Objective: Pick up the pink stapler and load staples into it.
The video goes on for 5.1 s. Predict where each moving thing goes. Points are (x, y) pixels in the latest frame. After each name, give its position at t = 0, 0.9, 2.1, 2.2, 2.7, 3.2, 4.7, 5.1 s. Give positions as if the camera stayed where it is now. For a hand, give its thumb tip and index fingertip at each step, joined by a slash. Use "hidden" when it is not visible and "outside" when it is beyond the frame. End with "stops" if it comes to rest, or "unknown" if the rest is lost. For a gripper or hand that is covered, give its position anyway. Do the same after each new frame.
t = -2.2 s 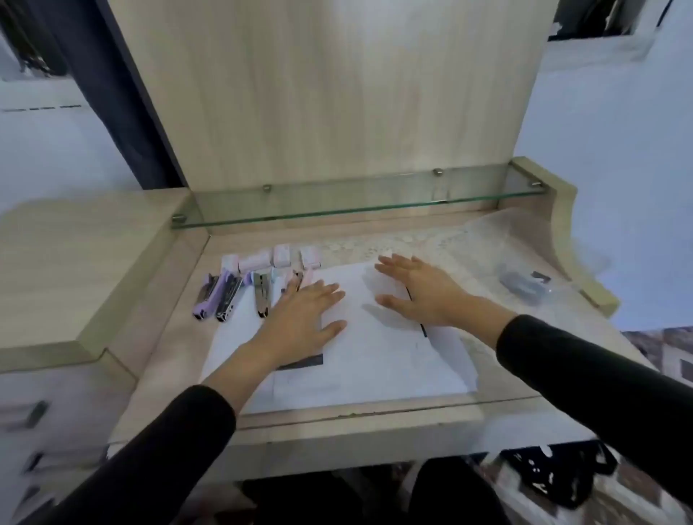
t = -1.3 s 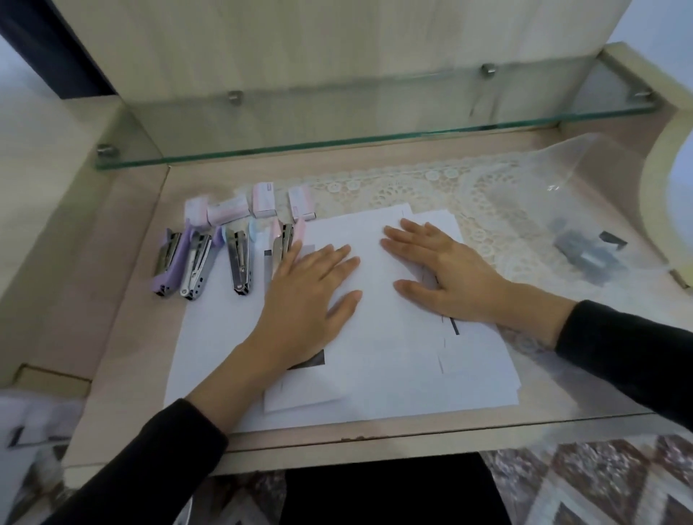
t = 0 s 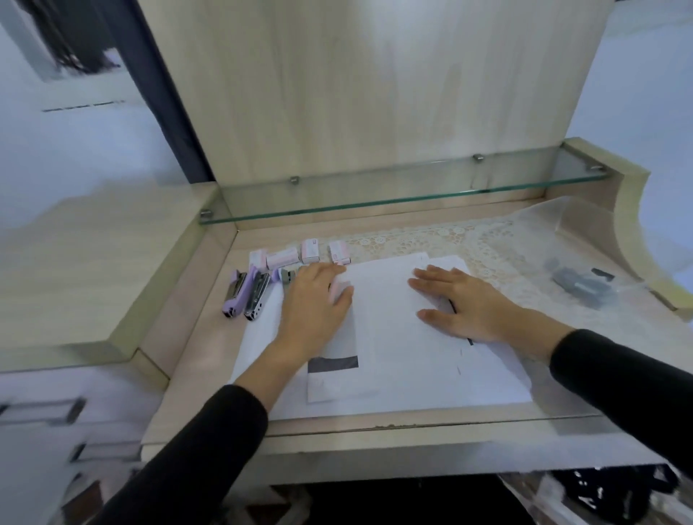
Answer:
pink stapler: (337, 289) (339, 273) (381, 285) (385, 291) (396, 297) (400, 288) (388, 304) (371, 309)
left hand: (348, 284)/(342, 266) (350, 277)/(321, 283) (386, 296)/(379, 288) (397, 303)/(377, 285) (400, 348)/(380, 294) (400, 304)/(395, 272) (374, 281)/(379, 272) (344, 310)/(339, 290)
right hand: (417, 309)/(407, 274) (412, 313)/(412, 287) (391, 293)/(396, 279) (382, 301)/(394, 290) (412, 287)/(409, 275) (407, 289)/(407, 265) (425, 293)/(427, 282) (429, 313)/(422, 299)

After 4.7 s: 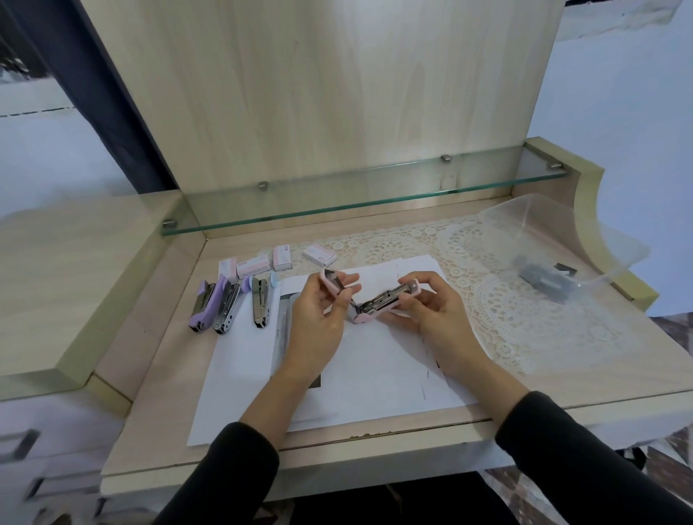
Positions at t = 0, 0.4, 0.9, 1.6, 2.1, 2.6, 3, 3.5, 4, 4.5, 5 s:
pink stapler: (362, 310) (344, 316) (344, 322) (367, 323) (368, 323) (368, 323) (365, 324) (366, 323) (359, 324) stops
left hand: (346, 287)/(350, 278) (316, 318)/(310, 298) (317, 321)/(318, 309) (362, 330)/(385, 317) (362, 325)/(376, 313) (362, 328)/(375, 316) (360, 332)/(368, 317) (359, 331)/(368, 319) (363, 325)/(374, 314) (363, 325)/(369, 311) (351, 307)/(352, 299)
right hand: (397, 296)/(398, 286) (402, 316)/(395, 303) (398, 315)/(390, 307) (395, 319)/(389, 314) stops

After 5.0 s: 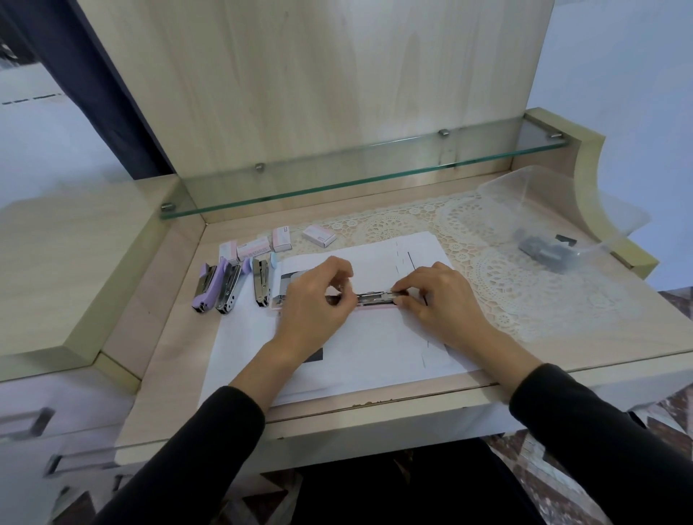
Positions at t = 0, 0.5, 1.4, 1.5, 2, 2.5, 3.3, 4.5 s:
pink stapler: (360, 300) (347, 303) (346, 309) (346, 309) (347, 308) (346, 308) (343, 310) (339, 309)
left hand: (350, 282)/(352, 274) (360, 306)/(349, 291) (354, 310)/(353, 296) (354, 310)/(353, 296) (357, 311)/(355, 296) (356, 309)/(354, 298) (355, 308)/(353, 296) (354, 309)/(349, 295)
right hand: (395, 293)/(391, 290) (399, 301)/(394, 293) (372, 297)/(388, 291) (369, 297)/(386, 291) (377, 294)/(387, 295) (369, 295)/(374, 298) (363, 300)/(365, 304) (367, 299)/(364, 303)

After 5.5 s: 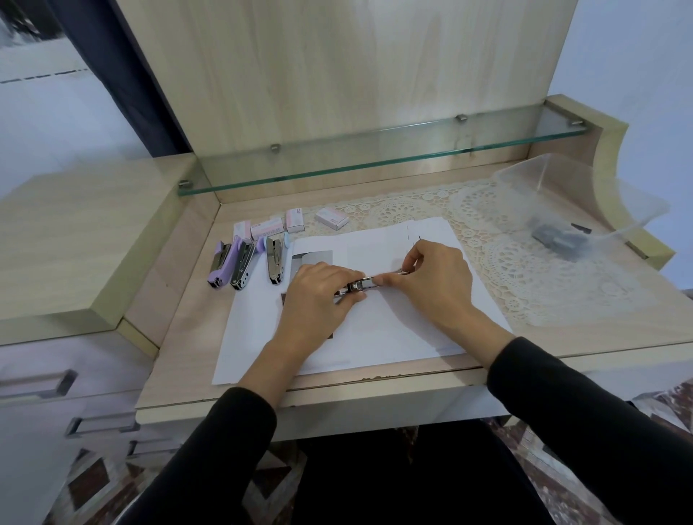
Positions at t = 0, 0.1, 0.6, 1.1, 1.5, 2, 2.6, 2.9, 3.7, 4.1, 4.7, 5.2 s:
short silver staple strip: hidden hidden hidden hidden hidden (368, 284) (413, 258) (468, 219) hidden hidden hidden hidden
left hand: (363, 293)/(359, 276) (363, 294)/(359, 276) (363, 294)/(359, 276) (364, 294)/(360, 277) (365, 291)/(358, 277) (363, 295)/(359, 278) (366, 289)/(355, 264) (364, 289)/(355, 265) (364, 291)/(355, 266) (366, 290)/(356, 267) (331, 220)/(330, 218) (333, 218)/(338, 202)
right hand: (373, 273)/(405, 270) (375, 273)/(406, 267) (388, 284)/(388, 284) (382, 279)/(380, 280) (374, 278)/(373, 281) (383, 281)/(376, 287) (426, 256)/(430, 251) (481, 216)/(474, 213) (581, 188)/(563, 189) (468, 216)/(463, 213) (386, 293)/(385, 268) (388, 286)/(384, 276)

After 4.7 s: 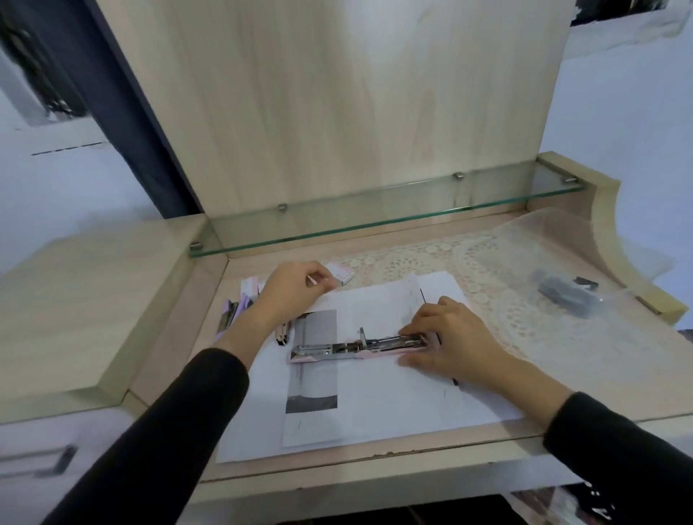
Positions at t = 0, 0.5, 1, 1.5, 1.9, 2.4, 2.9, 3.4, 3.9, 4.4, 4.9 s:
small pink staple box: (340, 273) (340, 272) (358, 309) (363, 309) (363, 311) (351, 312) stops
left hand: (336, 279)/(335, 276) (339, 273)/(343, 256) (362, 314)/(362, 283) (355, 321)/(357, 298) (362, 322)/(359, 296) (357, 324)/(356, 289) (355, 321)/(356, 296) stops
right hand: (394, 355)/(392, 327) (396, 349)/(392, 337) (390, 304)/(386, 294) (369, 321)/(376, 297) (372, 323)/(374, 303) (384, 319)/(381, 301) (377, 316)/(377, 295) (362, 304)/(372, 305) (375, 306)/(371, 303) (362, 312)/(372, 310) (374, 298)/(384, 300)

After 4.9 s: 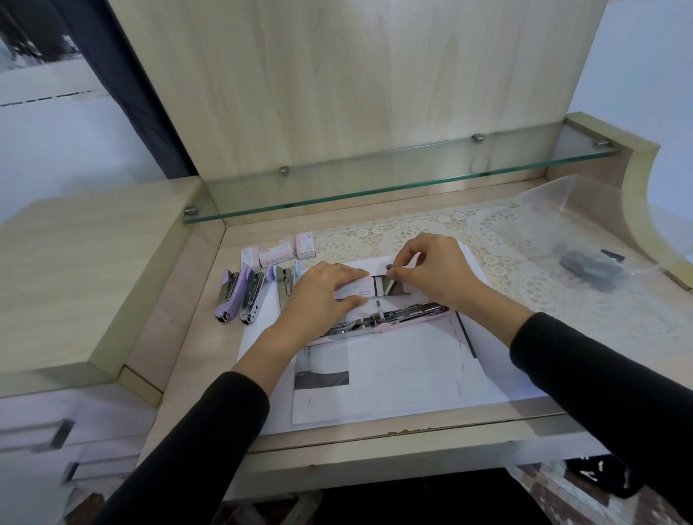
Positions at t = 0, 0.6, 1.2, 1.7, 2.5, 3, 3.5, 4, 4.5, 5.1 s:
pink stapler: (377, 322) (377, 322) (377, 322) (377, 322) (377, 322) (377, 322) (384, 320) (389, 329) stops
small pink staple box: (358, 287) (360, 287) (362, 287) (365, 284) (341, 255) stops
silver staple strip: (390, 271) (405, 261) (410, 278) (404, 270) (396, 259) (407, 262) (426, 288) (429, 304) (446, 340) (446, 343)
left hand: (365, 294)/(364, 268) (364, 294)/(364, 269) (368, 293)/(369, 269) (377, 290)/(375, 267) (347, 257)/(344, 242) (373, 268)/(376, 271) (389, 322)/(380, 305) (391, 331)/(382, 318) (387, 335)/(373, 323) (386, 332)/(373, 319)
right hand: (386, 270)/(398, 272) (403, 265)/(397, 257) (413, 274)/(400, 270) (381, 277)/(377, 262) (398, 256)/(388, 248) (413, 266)/(403, 259) (441, 289)/(423, 287) (435, 306)/(425, 295) (444, 312)/(428, 315) (444, 337)/(438, 337)

